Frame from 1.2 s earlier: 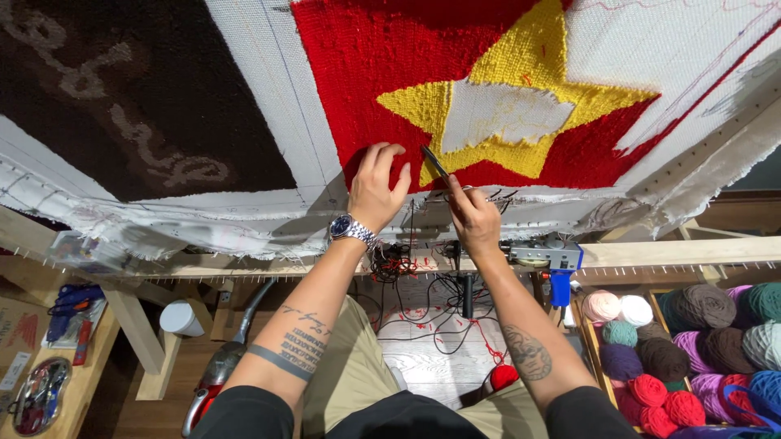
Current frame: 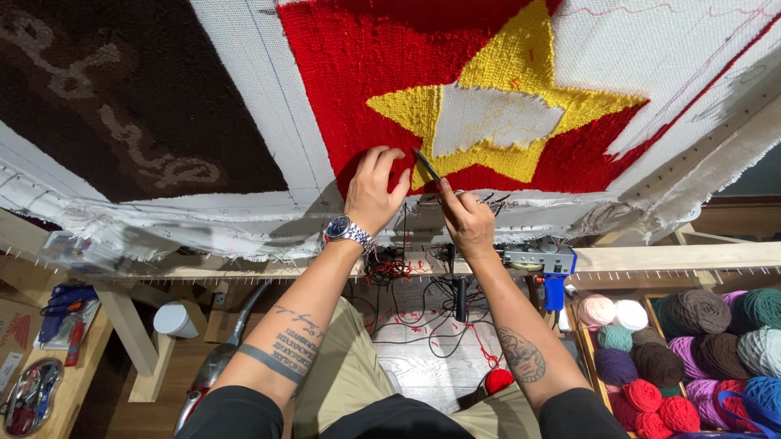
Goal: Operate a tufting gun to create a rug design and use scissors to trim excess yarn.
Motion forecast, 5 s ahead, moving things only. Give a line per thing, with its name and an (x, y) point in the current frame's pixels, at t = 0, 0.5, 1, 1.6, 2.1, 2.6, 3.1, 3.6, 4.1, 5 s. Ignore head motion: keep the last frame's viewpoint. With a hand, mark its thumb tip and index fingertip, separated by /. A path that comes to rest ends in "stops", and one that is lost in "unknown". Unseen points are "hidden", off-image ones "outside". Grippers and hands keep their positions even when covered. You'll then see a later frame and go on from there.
metal scissors: (433, 173) (442, 190) (438, 218) (465, 215) (455, 207) (466, 215) (451, 222) (402, 204) (392, 195) (411, 197)
left hand: (407, 172)/(402, 155) (414, 160)/(410, 148) (425, 197)/(417, 195) (391, 204)/(396, 215) (394, 206)/(398, 213) (417, 197)/(406, 186) (390, 204)/(385, 208) (356, 193)/(356, 192) (355, 203)/(354, 200) (384, 206)/(380, 200)
right hand: (443, 201)/(438, 180) (446, 217)/(453, 196) (443, 240)/(448, 218) (473, 230)/(473, 213) (470, 224)/(465, 208) (473, 239)/(479, 218) (460, 239)/(459, 219) (425, 216)/(414, 207) (421, 204)/(405, 197) (438, 206)/(424, 197)

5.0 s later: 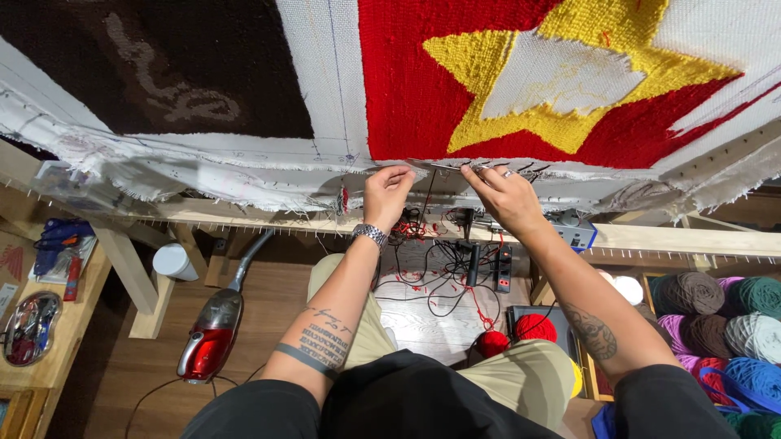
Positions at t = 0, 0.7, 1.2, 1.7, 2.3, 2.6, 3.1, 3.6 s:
metal scissors: (449, 167) (473, 187) (488, 203) (499, 216) (451, 229) (413, 239) (374, 220) (337, 227)
left hand: (413, 174)/(408, 166) (418, 160)/(422, 166) (441, 164)/(438, 167) (446, 178)/(442, 184) (408, 243)/(407, 232) (296, 277)/(295, 279) (294, 296)/(294, 302) (318, 274)/(318, 281)
right hand: (477, 180)/(464, 169) (489, 205)/(491, 185) (501, 222)/(502, 203) (515, 236)/(516, 217) (473, 253)/(471, 240) (431, 256)/(429, 247) (381, 225)/(376, 221) (328, 224)/(337, 219)

